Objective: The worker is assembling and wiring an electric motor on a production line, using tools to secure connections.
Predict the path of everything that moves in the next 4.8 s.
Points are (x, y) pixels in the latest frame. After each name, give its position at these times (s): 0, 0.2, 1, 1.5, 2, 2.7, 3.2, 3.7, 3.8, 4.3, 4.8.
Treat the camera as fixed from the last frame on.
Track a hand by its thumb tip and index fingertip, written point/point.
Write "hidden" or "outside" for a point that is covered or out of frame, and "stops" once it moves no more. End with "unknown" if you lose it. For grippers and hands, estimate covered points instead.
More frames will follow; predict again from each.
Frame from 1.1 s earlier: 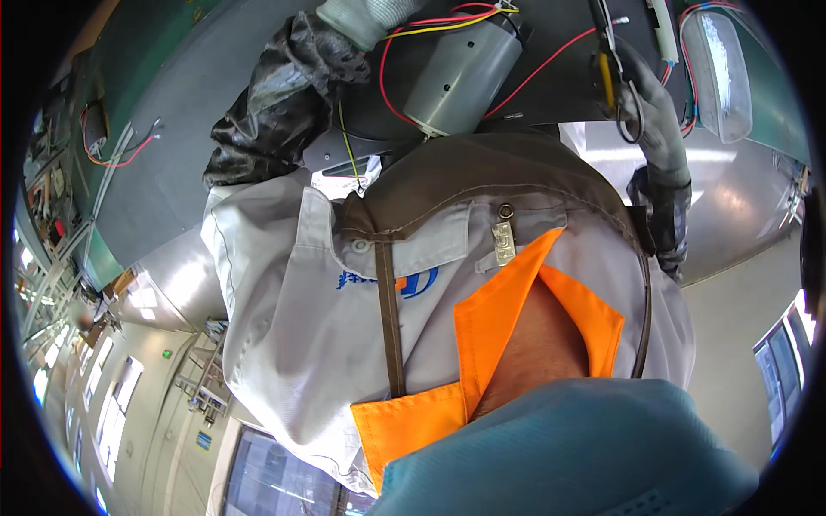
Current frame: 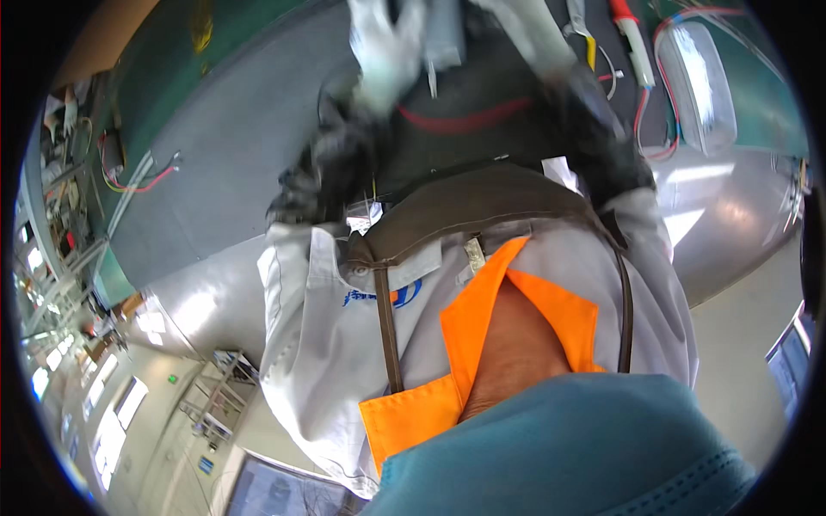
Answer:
gray cylindrical motor with wire leads: (443, 32) hidden hidden hidden hidden hidden hidden outside stops
red and white test probe: (631, 34) (631, 34) (631, 34) (631, 34) (631, 34) (612, 4) outside (628, 13) stops
blue test cable with clip: hidden hidden (538, 28) (640, 148) (642, 177) (676, 73) (691, 53) (678, 2) (685, 10) outside outside
left hand: (422, 20)/outside outside (341, 206)/(349, 194) outside/(451, 6) outside (441, 22)/(460, 15) (445, 33)/(466, 27) (442, 40)/(465, 37) (444, 42)/(468, 42) (273, 91)/(238, 81) (335, 33)/(318, 14)
right hand: outside (396, 15)/outside (465, 97)/(464, 95) (501, 56)/(502, 15) (506, 47)/(519, 1) (615, 23)/(628, 1) outside (614, 50)/(629, 16) (550, 83)/(550, 22) (591, 54)/(594, 39) (553, 25)/(549, 14)

